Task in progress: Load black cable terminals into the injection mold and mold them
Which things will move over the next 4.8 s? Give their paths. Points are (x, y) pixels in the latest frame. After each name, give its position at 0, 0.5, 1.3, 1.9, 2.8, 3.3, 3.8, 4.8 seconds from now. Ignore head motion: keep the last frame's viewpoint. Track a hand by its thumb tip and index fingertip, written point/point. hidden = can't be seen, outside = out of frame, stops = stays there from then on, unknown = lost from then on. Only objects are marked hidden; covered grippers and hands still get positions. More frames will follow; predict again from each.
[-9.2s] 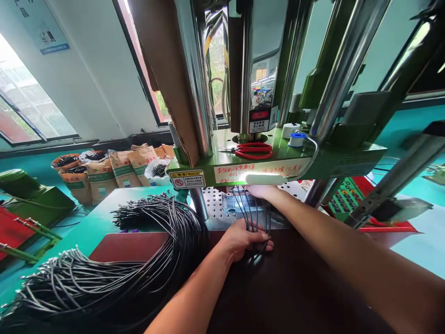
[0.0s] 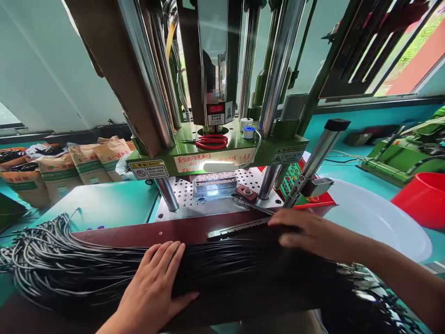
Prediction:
large bundle of black cables: (209, 269) (202, 277) (190, 267) stops
metal terminal fixture bar: (240, 227) (212, 215) (217, 216) stops
small bunch of black cables with metal terminals: hidden hidden hidden (224, 228) (223, 227) (220, 224) (220, 227) (218, 217)
left hand: (192, 290)/(187, 245) (202, 267)/(201, 243) (214, 244)/(213, 235) (217, 239)/(213, 237) (213, 233)/(214, 232) (211, 230)/(212, 232) (215, 236)/(212, 237) (204, 222)/(200, 229)
right hand: (280, 242)/(266, 225) (234, 223)/(222, 214) (259, 240)/(249, 224) (236, 226)/(237, 228) (234, 228)/(235, 231) (231, 226)/(234, 228) (230, 233)/(233, 234) (239, 223)/(240, 222)

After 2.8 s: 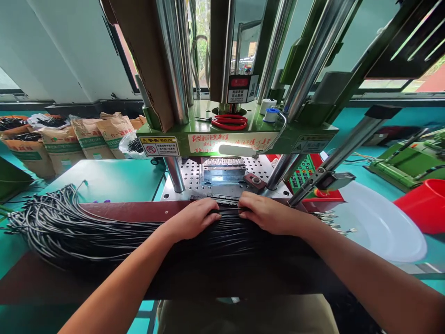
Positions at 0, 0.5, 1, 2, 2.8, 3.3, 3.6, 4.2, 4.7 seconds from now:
small bunch of black cables with metal terminals: (230, 212) (228, 209) (227, 212) (228, 202) (247, 196) (296, 258) (267, 242) (234, 231) (228, 227)
left hand: (221, 216)/(220, 216) (219, 214)/(219, 216) (222, 220)/(218, 220) (214, 205)/(209, 212) (208, 202)/(208, 211) (343, 285)/(322, 289) (287, 249)/(277, 244) (240, 228)/(237, 224) (238, 225)/(234, 221)
right hand: (241, 214)/(242, 217) (238, 211)/(241, 214) (237, 218)/(239, 219) (247, 209)/(249, 209) (311, 204)/(295, 198) (281, 226)/(268, 228) (271, 220)/(243, 205) (270, 214)/(265, 216) (240, 210)/(240, 205)

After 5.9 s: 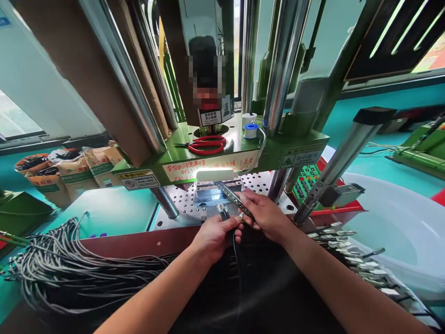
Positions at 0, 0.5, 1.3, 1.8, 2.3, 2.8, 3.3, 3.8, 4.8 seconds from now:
metal terminal fixture bar: (238, 202) (229, 199) (235, 201) (229, 201) (228, 201) (232, 201) (229, 202) (226, 204) (232, 205)
small bunch of black cables with metal terminals: (229, 225) (227, 224) (223, 230) (223, 225) (223, 226) (223, 232) (221, 228) (222, 229) (221, 236)
left hand: (241, 218)/(242, 219) (243, 218)/(242, 222) (230, 210)/(229, 212) (240, 213)/(237, 223) (240, 214)/(237, 223) (224, 212)/(226, 212) (234, 212)/(232, 219) (235, 213)/(232, 222) (211, 213)/(213, 211)
right hand: (238, 196)/(231, 197) (236, 201)/(228, 199) (241, 200)/(234, 198) (239, 202)/(232, 201) (238, 204)/(231, 202) (242, 201)/(236, 198) (240, 203)/(234, 203) (239, 205)/(233, 204) (243, 205)/(237, 202)

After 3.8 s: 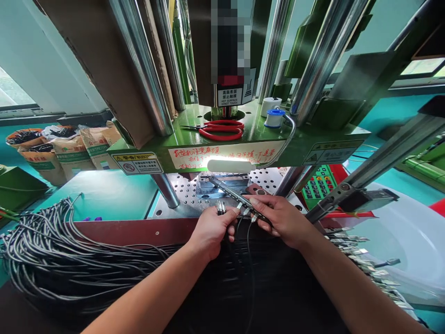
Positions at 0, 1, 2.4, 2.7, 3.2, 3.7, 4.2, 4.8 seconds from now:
small bunch of black cables with metal terminals: (227, 225) (226, 231) (228, 230) (228, 230) (232, 230) (232, 231) (237, 226) (235, 226)
left hand: (243, 209)/(239, 218) (216, 206)/(219, 204) (236, 208)/(230, 213) (233, 208)/(230, 213) (226, 205)/(225, 209) (231, 208)/(227, 213) (226, 211)/(229, 206) (224, 204)/(222, 210)
right hand: (249, 200)/(240, 198) (253, 200)/(244, 196) (249, 205)/(241, 201) (250, 206)/(241, 201) (253, 204)/(244, 201) (252, 207)/(242, 203) (258, 203)/(249, 200) (256, 206)/(246, 203)

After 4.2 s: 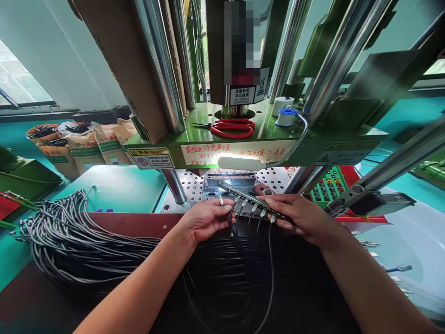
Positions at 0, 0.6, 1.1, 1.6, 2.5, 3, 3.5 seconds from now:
small bunch of black cables with metal terminals: (243, 224) (241, 223) (240, 223) (238, 224) (236, 193) stops
left hand: (232, 208)/(236, 204) (231, 201)/(228, 207) (231, 200)/(230, 206) (228, 199)/(227, 204) unknown
right hand: (265, 201)/(256, 198) (263, 204)/(253, 201) (263, 205)/(253, 202) (263, 207)/(251, 205) (241, 157)/(242, 154) (244, 163)/(244, 158) (246, 179)/(242, 177)

